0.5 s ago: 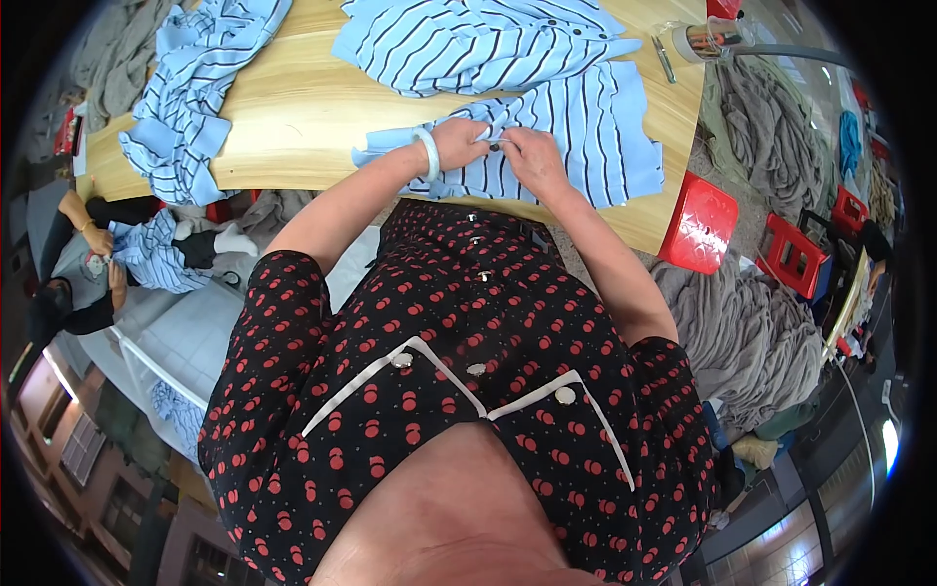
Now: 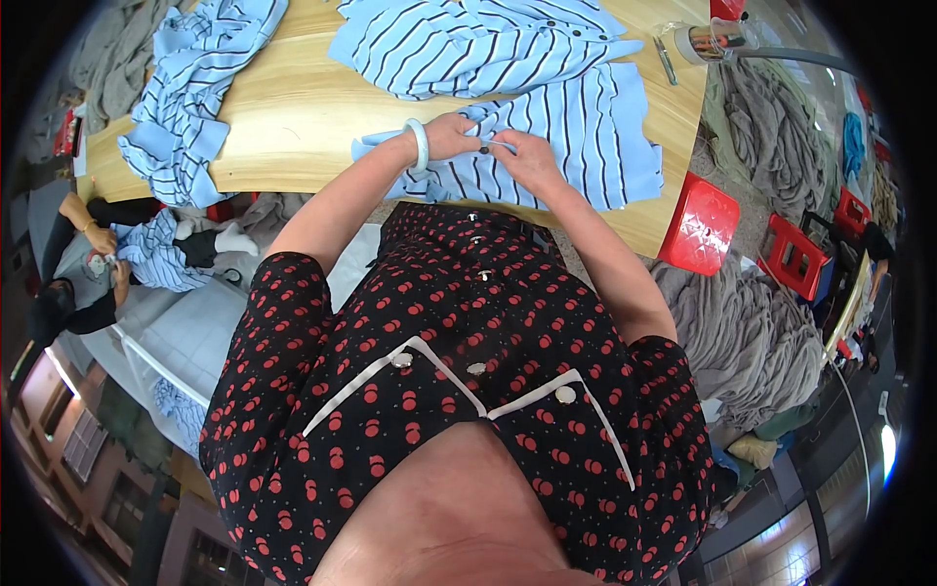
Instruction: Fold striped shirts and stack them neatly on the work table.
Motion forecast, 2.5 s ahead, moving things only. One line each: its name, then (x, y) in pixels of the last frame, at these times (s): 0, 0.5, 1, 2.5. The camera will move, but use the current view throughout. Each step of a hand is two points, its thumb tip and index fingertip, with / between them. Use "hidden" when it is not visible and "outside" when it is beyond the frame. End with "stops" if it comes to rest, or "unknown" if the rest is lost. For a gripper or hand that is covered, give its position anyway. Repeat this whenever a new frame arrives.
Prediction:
left hand: (477, 147)/(471, 148) (480, 147)/(464, 145) (504, 155)/(504, 123) (514, 161)/(499, 158)
right hand: (497, 148)/(497, 144) (510, 156)/(509, 149) (521, 161)/(522, 159) (524, 156)/(518, 150)

